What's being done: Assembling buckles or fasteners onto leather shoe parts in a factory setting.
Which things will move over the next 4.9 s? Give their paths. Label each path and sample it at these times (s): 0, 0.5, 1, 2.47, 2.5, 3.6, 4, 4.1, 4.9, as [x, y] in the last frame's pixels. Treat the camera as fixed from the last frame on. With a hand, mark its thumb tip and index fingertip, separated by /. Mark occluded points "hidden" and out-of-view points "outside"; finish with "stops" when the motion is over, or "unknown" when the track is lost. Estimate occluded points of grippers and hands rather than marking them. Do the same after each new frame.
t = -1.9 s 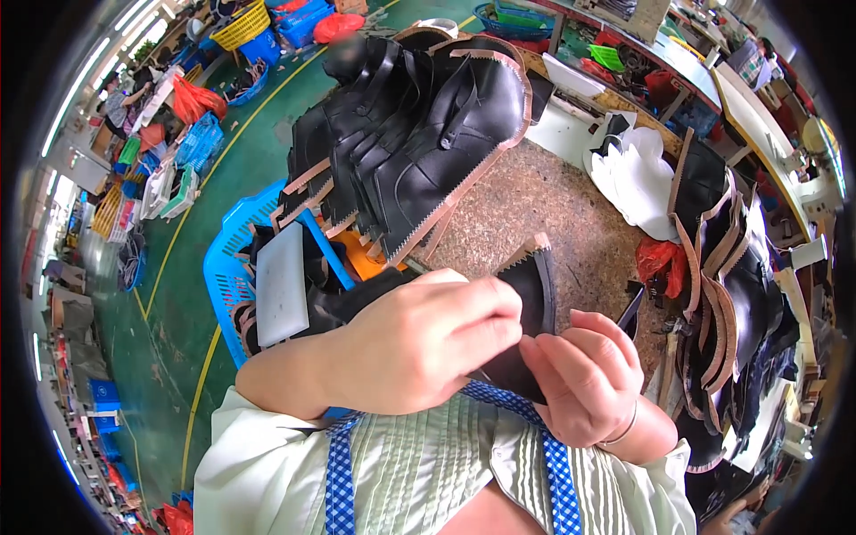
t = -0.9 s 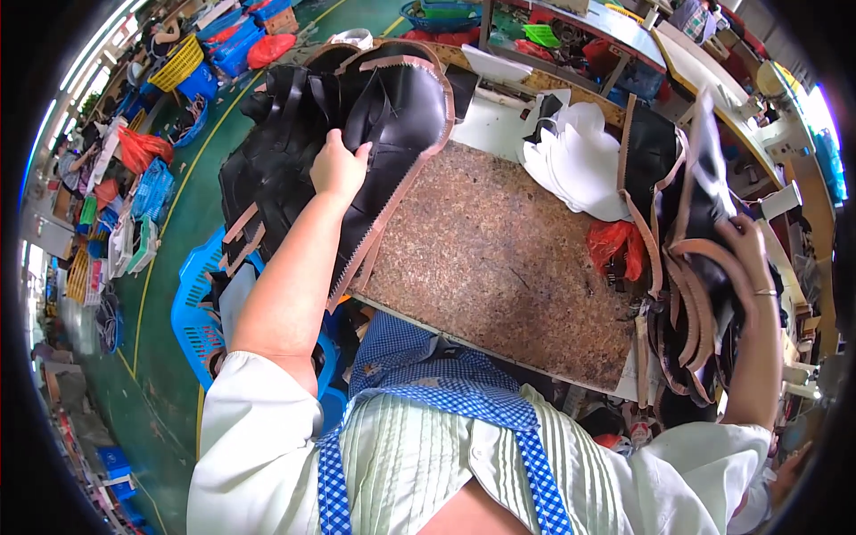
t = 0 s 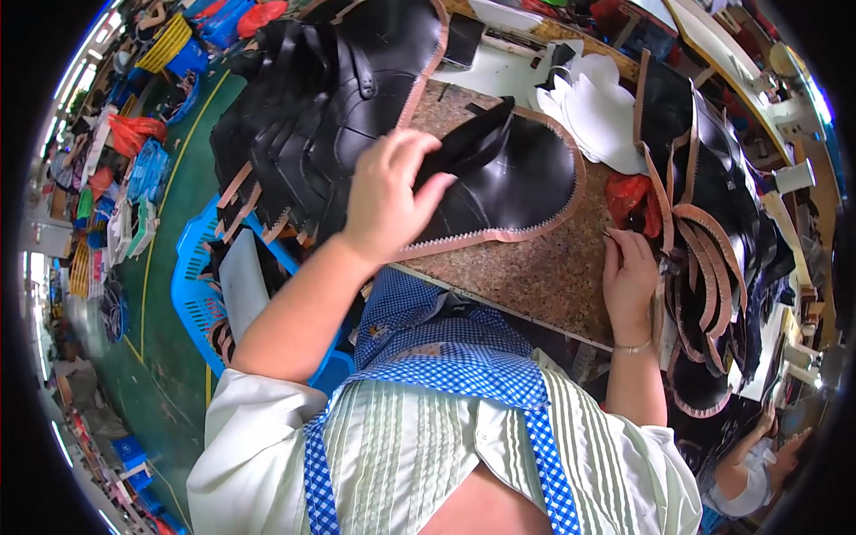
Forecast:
black leather shoe upper with tan trim: [468, 187] [428, 199] [428, 199] [428, 199] [428, 199] [428, 199] [450, 220] [440, 245] [408, 335]
small metal buckle: [607, 234] [511, 246] [492, 280] [481, 303] [481, 303] [497, 253] [512, 259] [500, 277] [470, 308]
left hand: [447, 180]/[439, 150] [491, 248]/[505, 252] [469, 253]/[489, 263] [465, 324]/[471, 306] [464, 322]/[472, 305] [465, 238]/[446, 193] [439, 225]/[416, 195] [440, 246]/[421, 213] [451, 327]/[466, 277]
right hand: [606, 242]/[608, 231] [511, 260]/[515, 248] [500, 288]/[495, 268] [485, 331]/[487, 315] [483, 332]/[486, 316] [501, 274]/[507, 247] [513, 272]/[513, 249] [506, 288]/[502, 269] [489, 303]/[475, 299]

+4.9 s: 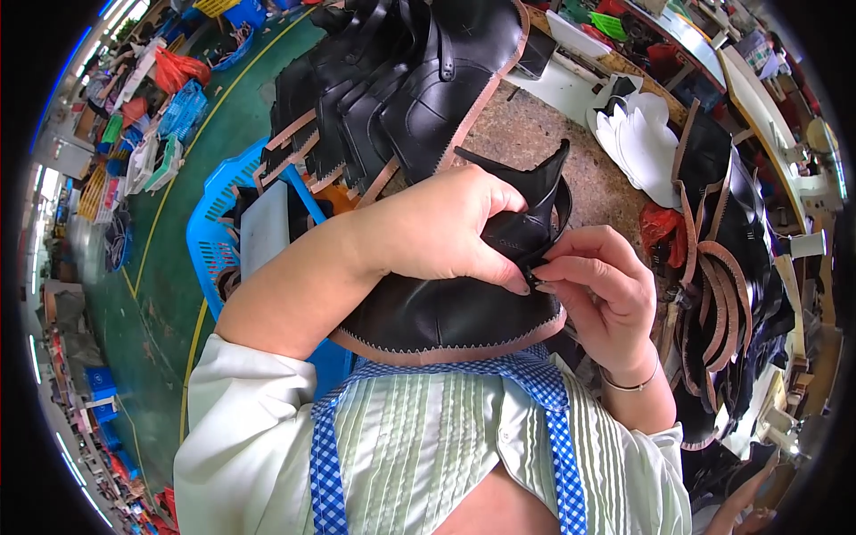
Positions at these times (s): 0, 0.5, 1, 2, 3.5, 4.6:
black leather shoe upper with tan trim: [481, 288] [538, 239] [564, 227] [584, 243] [517, 280] [517, 280]
small metal buckle: [534, 280] [546, 261] [547, 269] hidden [499, 310] hidden
left hand: [511, 295]/[530, 254] [533, 281]/[526, 244] [524, 283]/[529, 247] [496, 291]/[525, 259] [489, 318]/[500, 268] [499, 296]/[477, 306]
right hand: [548, 280]/[543, 270] [560, 266]/[565, 251] [553, 275]/[584, 246] [579, 273]/[590, 288] [522, 314]/[540, 283] [530, 344]/[529, 325]

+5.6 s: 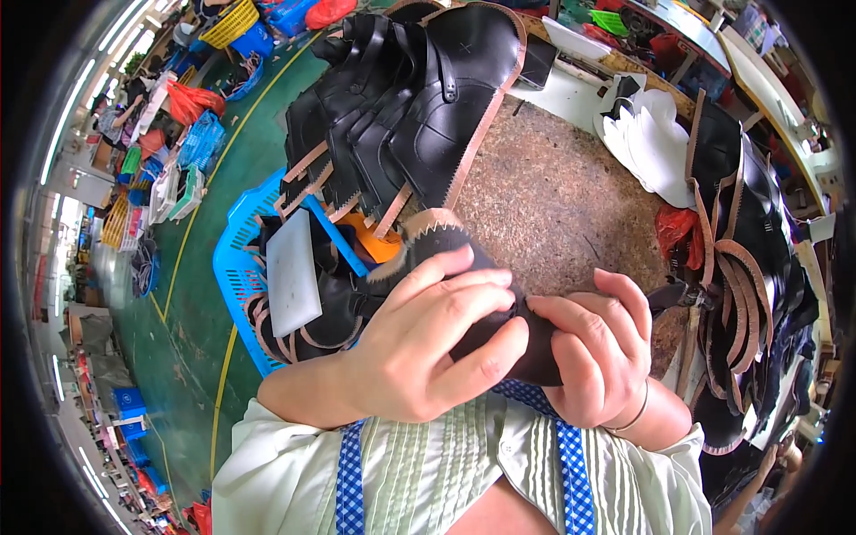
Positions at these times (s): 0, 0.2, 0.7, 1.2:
black leather shoe upper with tan trim: [522, 328] [516, 337] [522, 340] [528, 365]
left hand: [480, 350]/[519, 327] [483, 379]/[507, 343] [485, 384]/[514, 336] [478, 386]/[508, 348]
right hand: [546, 348]/[565, 344] [550, 363]/[568, 352] [529, 366]/[531, 364] [533, 376]/[545, 310]

